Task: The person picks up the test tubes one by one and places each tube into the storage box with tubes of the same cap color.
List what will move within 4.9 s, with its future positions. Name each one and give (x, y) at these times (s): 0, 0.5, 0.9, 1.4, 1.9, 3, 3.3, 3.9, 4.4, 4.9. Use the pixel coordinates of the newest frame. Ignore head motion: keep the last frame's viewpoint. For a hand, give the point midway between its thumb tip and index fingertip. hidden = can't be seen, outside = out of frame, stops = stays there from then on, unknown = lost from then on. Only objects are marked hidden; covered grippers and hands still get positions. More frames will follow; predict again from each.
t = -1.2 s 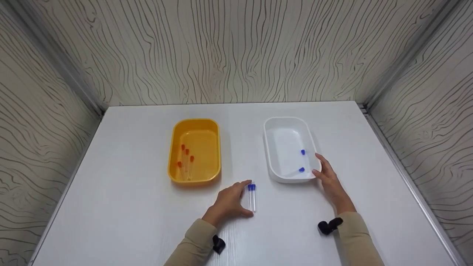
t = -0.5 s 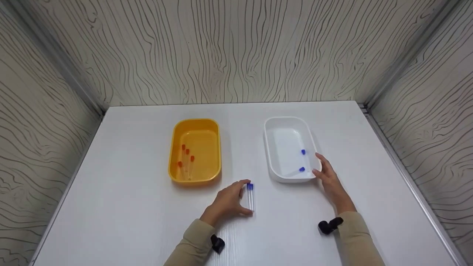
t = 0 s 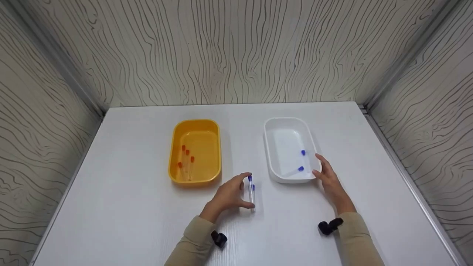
clear test tube with blue cap: (251, 191) (263, 178) (273, 171) (278, 158) (276, 157) (301, 159) stops
left hand: (259, 196) (271, 185) (280, 177) (285, 164) (283, 162) (282, 163) (281, 163) (275, 169) (269, 178) (264, 192)

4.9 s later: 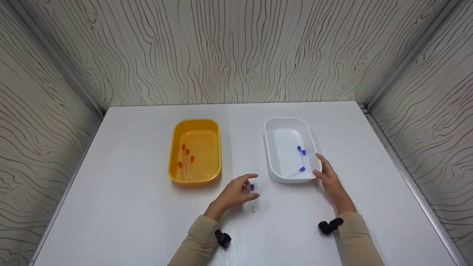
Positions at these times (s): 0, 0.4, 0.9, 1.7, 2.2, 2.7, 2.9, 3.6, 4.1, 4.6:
clear test tube with blue cap: (253, 199) (253, 199) (253, 199) (252, 198) (252, 196) (255, 188) (258, 184) (269, 171) (272, 162) (275, 158)
left hand: (264, 192) (261, 198) (260, 202) (260, 204) (260, 203) (263, 195) (266, 191) (276, 177) (280, 168) (282, 164)

